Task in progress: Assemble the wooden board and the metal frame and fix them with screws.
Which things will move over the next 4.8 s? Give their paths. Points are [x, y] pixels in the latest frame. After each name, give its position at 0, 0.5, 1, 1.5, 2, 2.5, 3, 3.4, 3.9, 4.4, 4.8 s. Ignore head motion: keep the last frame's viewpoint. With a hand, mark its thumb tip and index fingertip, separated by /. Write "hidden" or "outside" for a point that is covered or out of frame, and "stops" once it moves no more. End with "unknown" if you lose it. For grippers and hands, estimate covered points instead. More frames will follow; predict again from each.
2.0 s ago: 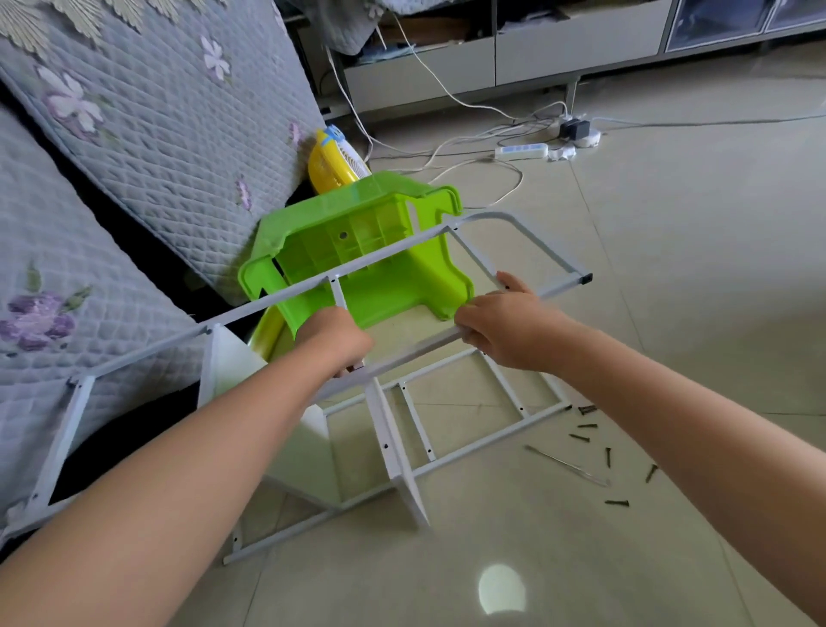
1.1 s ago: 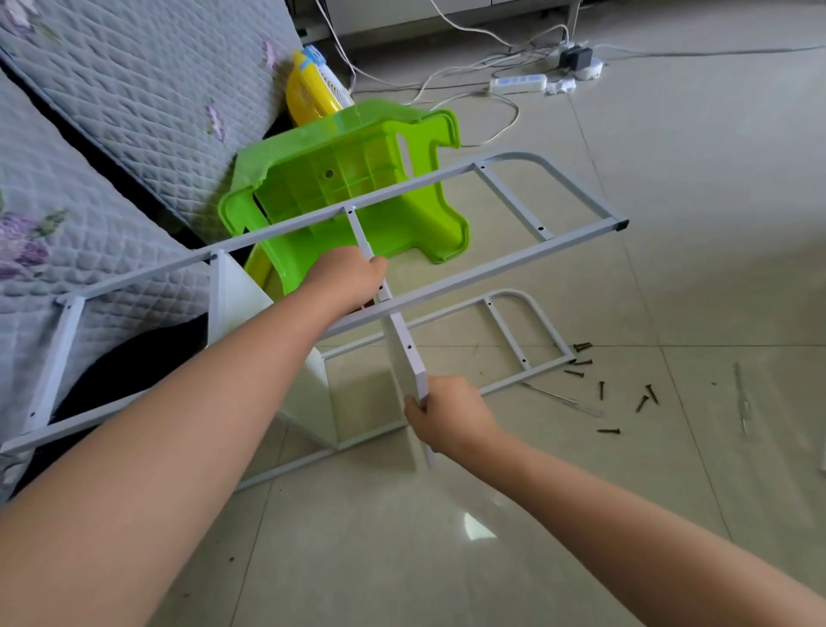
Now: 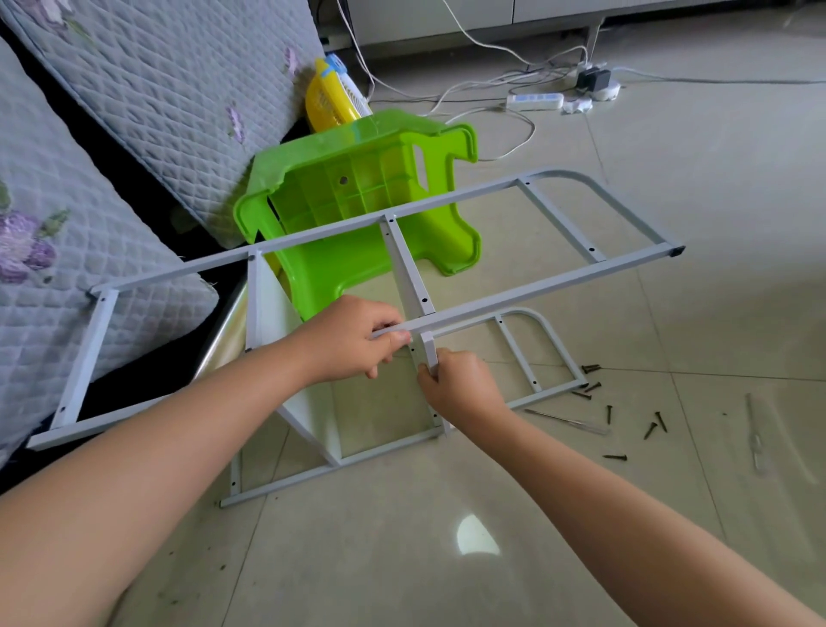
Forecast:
white metal rack frame with attached shelf: [409, 269] [414, 267] [394, 275] [384, 279] [378, 280] [386, 282] [391, 277] [397, 278] [403, 278] [375, 283] [389, 284]
white wooden board: [422, 330] [428, 337] [424, 356] [416, 348] [410, 350] [416, 352] [420, 350] [425, 357] [339, 355] stops
left hand: [405, 329]/[393, 353] [433, 268]/[416, 283] [392, 278]/[396, 289] [375, 279]/[369, 288] [372, 277]/[365, 289] [379, 278]/[374, 287] [389, 275]/[383, 292] [412, 284]/[404, 270] [499, 292]/[457, 300] [485, 304]/[458, 326] [493, 315]/[458, 334]
right hand: [426, 362]/[443, 379] [429, 363]/[440, 375] [518, 324]/[506, 314] [508, 282]/[516, 295] [509, 281]/[516, 293] [516, 286]/[523, 296] [522, 286]/[528, 298] [543, 294]/[538, 307] [604, 308]/[544, 274] [605, 447]/[601, 442] [608, 450]/[602, 438]

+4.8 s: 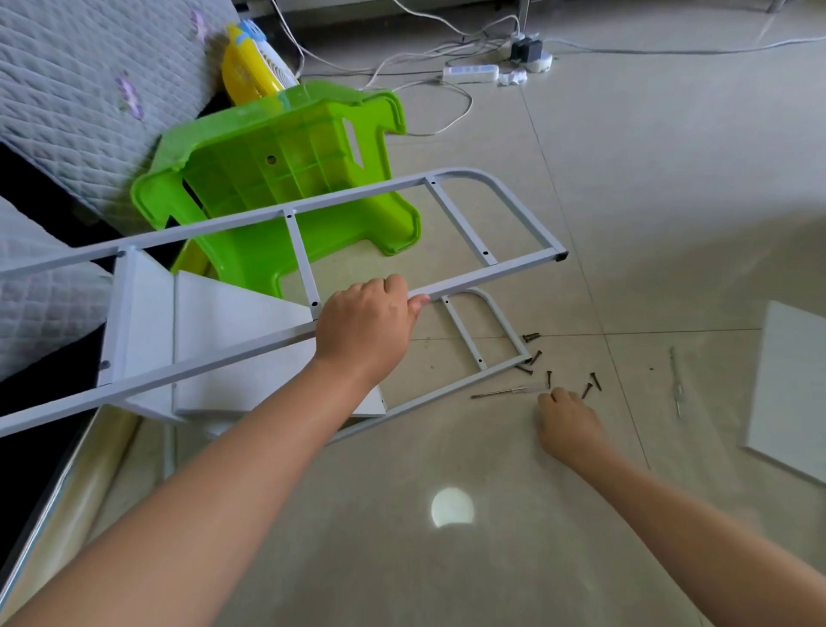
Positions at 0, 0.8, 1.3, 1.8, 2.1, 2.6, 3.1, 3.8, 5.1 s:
white metal rack frame with attached shelf: [303, 262] [311, 264] [313, 266] [309, 266] [298, 268] [310, 259] [314, 254] [314, 248] [306, 258]
white wooden board: [252, 343] [252, 343] [252, 343] [252, 343] [270, 361] [299, 337] [364, 309] [343, 320] [339, 330]
thin screwdriver with clear handle: [510, 392] [609, 390] [636, 443] stops
left hand: [417, 288]/[385, 311] [424, 293]/[390, 316] [430, 281]/[401, 291] [399, 353]/[395, 361] [284, 380]/[250, 408] [300, 370]/[298, 378] [350, 325]/[349, 377] [333, 324]/[325, 354] [348, 321]/[344, 344]
right hand: [549, 414]/[544, 402] [628, 393]/[619, 384] [530, 299]/[542, 265] [507, 275]/[493, 270] [504, 273]/[488, 266] [505, 260]/[494, 260] [507, 245]/[498, 245] [508, 231]/[507, 232] [495, 261]/[489, 251]

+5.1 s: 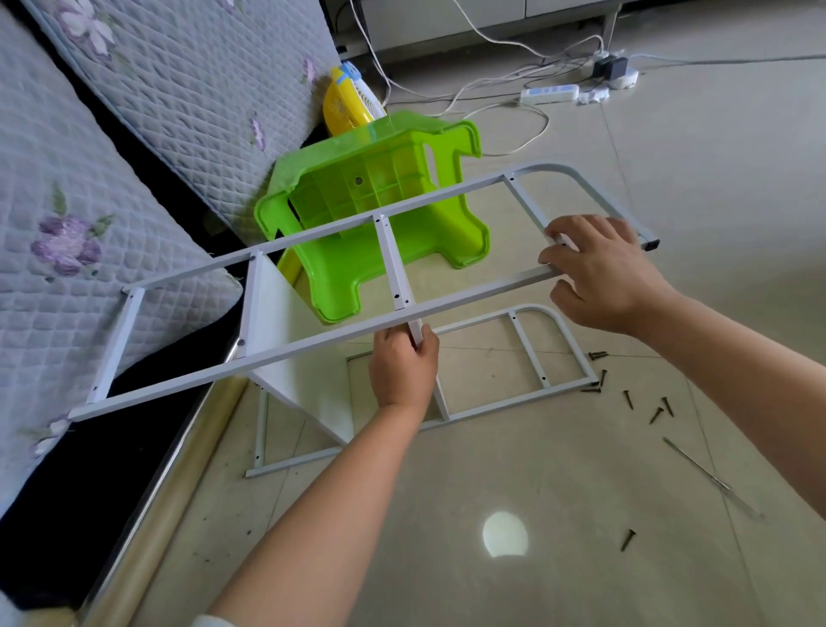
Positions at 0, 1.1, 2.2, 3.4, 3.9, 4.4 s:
white metal rack frame with attached shelf: [390, 266] [399, 266] [417, 263] [395, 289] [384, 308] [396, 356]
white wooden board: [413, 330] [413, 326] [434, 319] [424, 315] [404, 339] [427, 370]
left hand: [420, 323]/[415, 344] [421, 344]/[403, 364] [421, 277]/[424, 288] [392, 262]/[392, 273] [369, 286]/[363, 296] [397, 311]/[377, 303]
right hand: [560, 275]/[554, 267] [457, 263]/[382, 254] [472, 252]/[448, 248] [578, 240]/[580, 254] [573, 222]/[553, 182] [669, 267]/[648, 277]

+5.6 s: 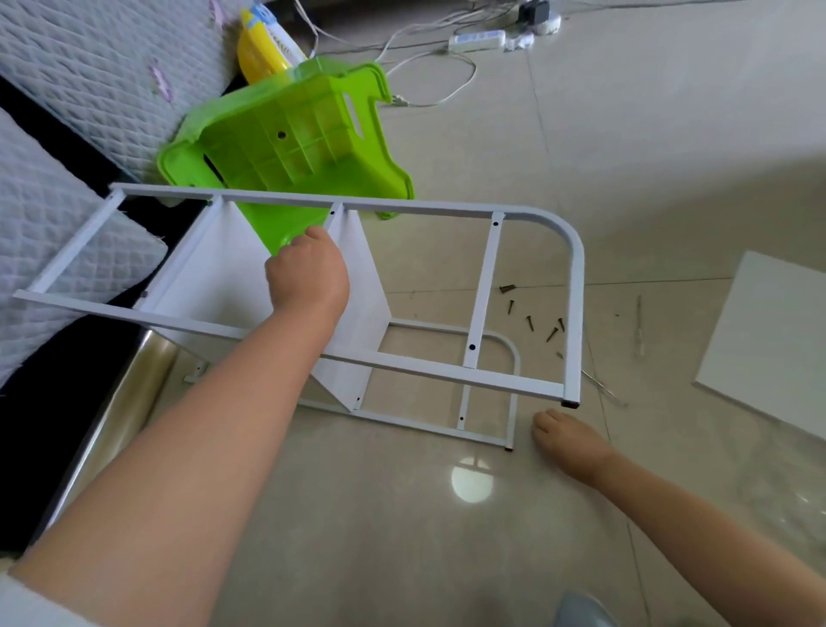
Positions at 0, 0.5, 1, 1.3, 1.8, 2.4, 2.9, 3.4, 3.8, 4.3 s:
white metal rack frame with attached shelf: [316, 284] [316, 282] [287, 310] [287, 340] [272, 395] [357, 279] [375, 235] [381, 258] stops
white wooden board: [348, 308] [345, 305] [315, 342] [300, 382] [307, 459] [368, 322] [385, 299] [391, 319] stops
left hand: [309, 258]/[300, 238] [303, 257]/[297, 242] [279, 284]/[283, 273] [288, 335]/[273, 330] [237, 445]/[204, 433] [311, 299]/[299, 285] [335, 270]/[312, 257] [344, 290]/[308, 280] [331, 288]/[307, 304] [318, 287]/[293, 308]
right hand: [533, 425]/[536, 435] [594, 343]/[588, 344] [399, 233]/[383, 211] [341, 304]/[333, 298] [358, 362]/[364, 344] [418, 251]/[426, 244] [429, 216]/[433, 208] [437, 238]/[440, 223] [444, 238]/[440, 230] [439, 236]/[442, 232]

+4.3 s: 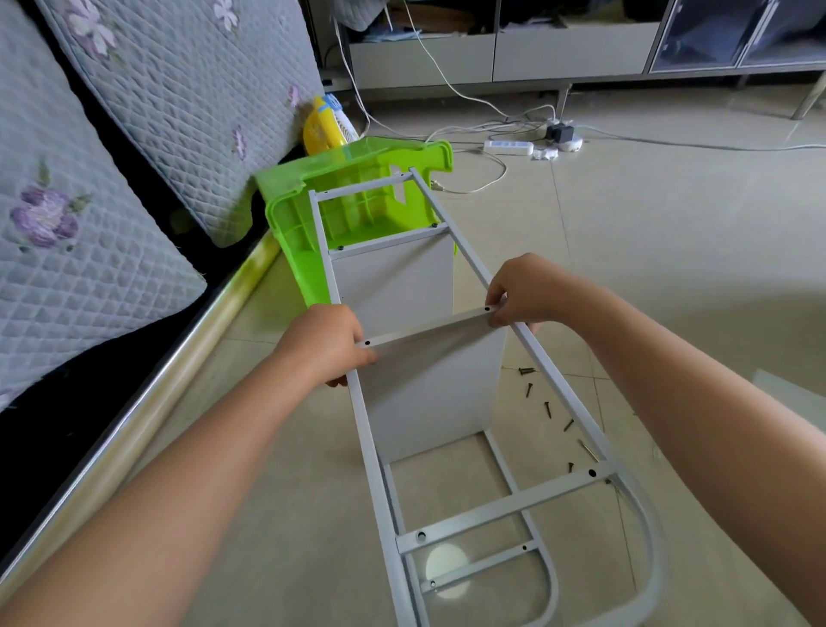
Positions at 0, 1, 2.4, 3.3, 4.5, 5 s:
white metal rack frame with attached shelf: [429, 328] [386, 298] [391, 275] [393, 278] [372, 265] [375, 263]
white wooden board: [431, 388] [395, 361] [399, 329] [398, 332] [379, 319] [383, 317]
left hand: [367, 347]/[345, 364] [337, 307]/[316, 318] [346, 297]/[317, 298] [345, 295]/[325, 307] [323, 286]/[307, 299] [335, 272]/[321, 283]
right hand: [488, 316]/[488, 312] [454, 284]/[450, 286] [443, 259]/[448, 258] [451, 265]/[450, 264] [423, 249]/[423, 245] [428, 243]/[419, 240]

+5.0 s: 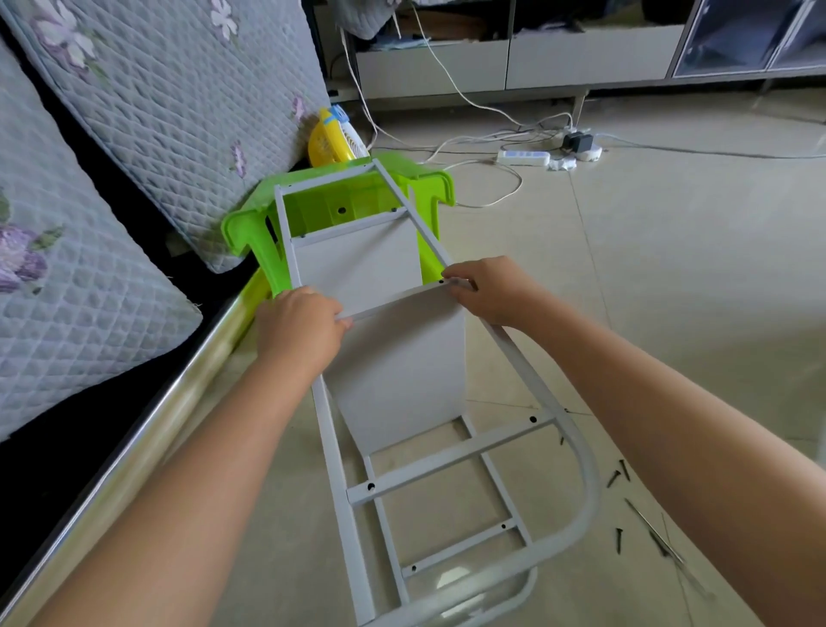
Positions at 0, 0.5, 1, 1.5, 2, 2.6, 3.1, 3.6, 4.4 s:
white wooden board: [400, 366] [414, 381] [415, 377] [405, 376] [403, 374] stops
black screw: [618, 539] [618, 539] [577, 429] [533, 311] [453, 279] [452, 281] [442, 289] [445, 286] [449, 287]
left hand: [344, 314]/[328, 326] [458, 295]/[429, 287] [469, 288]/[434, 289] [391, 307]/[396, 304] [397, 307]/[407, 302] [352, 324]/[339, 347] [343, 313]/[346, 326] [341, 319]/[345, 325] [340, 320]/[345, 328]
right hand: [453, 280]/[441, 274] [579, 378]/[569, 389] [628, 545]/[630, 544] [550, 313]/[535, 312] [463, 274]/[453, 279] [466, 269]/[454, 272] [445, 274]/[438, 279] [443, 271]/[437, 277] [449, 277]/[432, 270]

